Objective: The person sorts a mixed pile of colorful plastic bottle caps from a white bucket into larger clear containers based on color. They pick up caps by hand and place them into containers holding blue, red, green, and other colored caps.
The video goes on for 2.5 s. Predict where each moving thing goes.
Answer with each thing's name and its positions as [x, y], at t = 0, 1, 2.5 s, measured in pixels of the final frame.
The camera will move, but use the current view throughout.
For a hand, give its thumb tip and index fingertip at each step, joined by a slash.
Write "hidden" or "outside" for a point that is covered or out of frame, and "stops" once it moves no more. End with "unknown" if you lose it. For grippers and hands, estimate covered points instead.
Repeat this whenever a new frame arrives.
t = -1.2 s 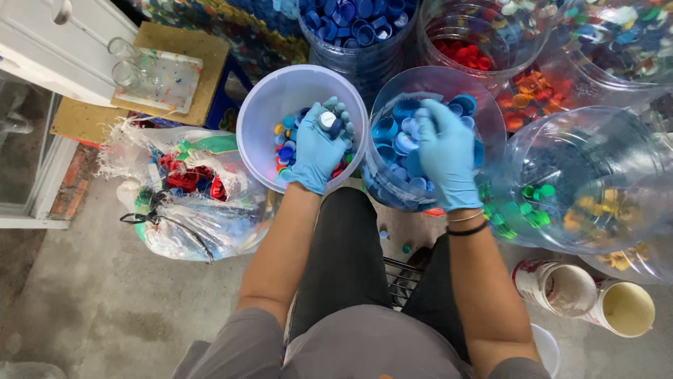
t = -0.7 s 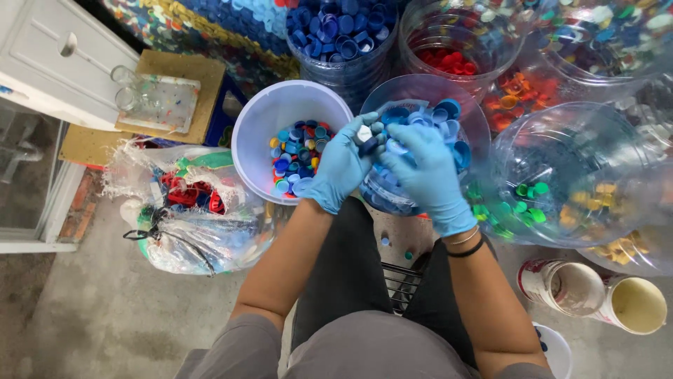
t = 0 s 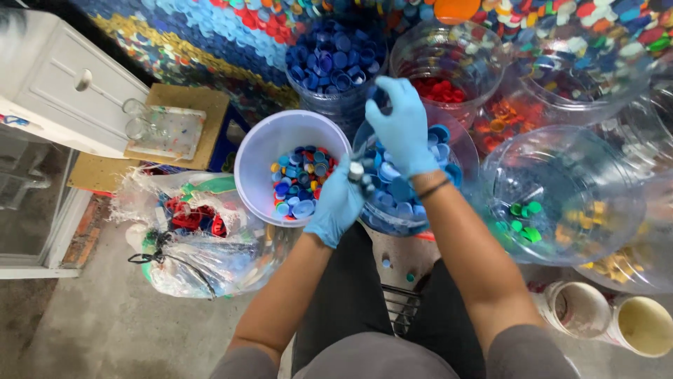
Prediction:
white bottle cap: [355, 169] [382, 189] hidden
left hand: [347, 154]/[365, 151] [380, 186]/[378, 172] [297, 176]/[302, 169]
right hand: [369, 101]/[376, 80] [376, 202]/[373, 170] [539, 214]/[537, 189]

